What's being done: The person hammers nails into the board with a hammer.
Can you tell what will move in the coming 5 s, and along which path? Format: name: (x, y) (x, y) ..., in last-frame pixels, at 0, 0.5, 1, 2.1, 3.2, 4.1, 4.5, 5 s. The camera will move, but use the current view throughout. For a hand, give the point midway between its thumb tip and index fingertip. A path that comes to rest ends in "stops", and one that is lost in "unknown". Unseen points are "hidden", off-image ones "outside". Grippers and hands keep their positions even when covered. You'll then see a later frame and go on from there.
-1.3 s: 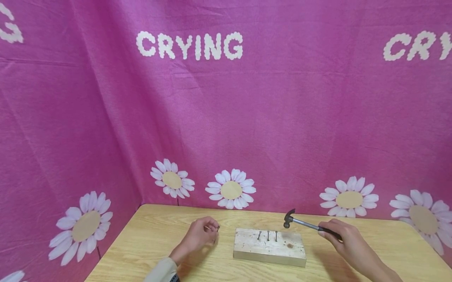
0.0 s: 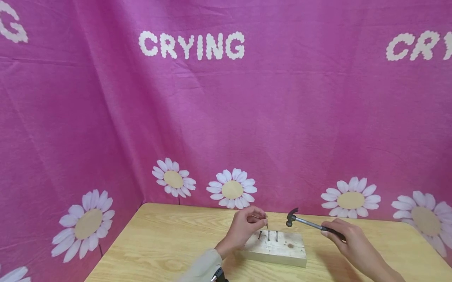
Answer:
claw hammer with black grip: (311, 224) (311, 224) (313, 225) (313, 215) (311, 226) stops
metal nail: (268, 224) (279, 229) (284, 234) (286, 235) stops
left hand: (268, 215) (280, 221) (285, 226) (288, 229) stops

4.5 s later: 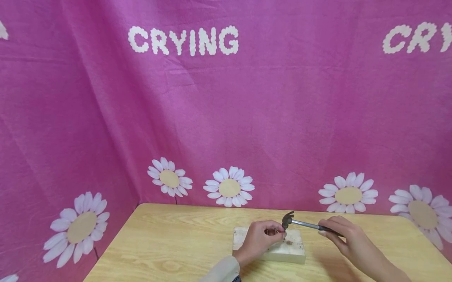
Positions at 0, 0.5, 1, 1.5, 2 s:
claw hammer with black grip: (309, 225) (311, 223) (314, 224) (324, 227) (325, 240)
left hand: (286, 230) (287, 230) (287, 230) (280, 225) (262, 219)
right hand: (316, 225) (318, 225) (321, 226) (330, 231) (329, 244)

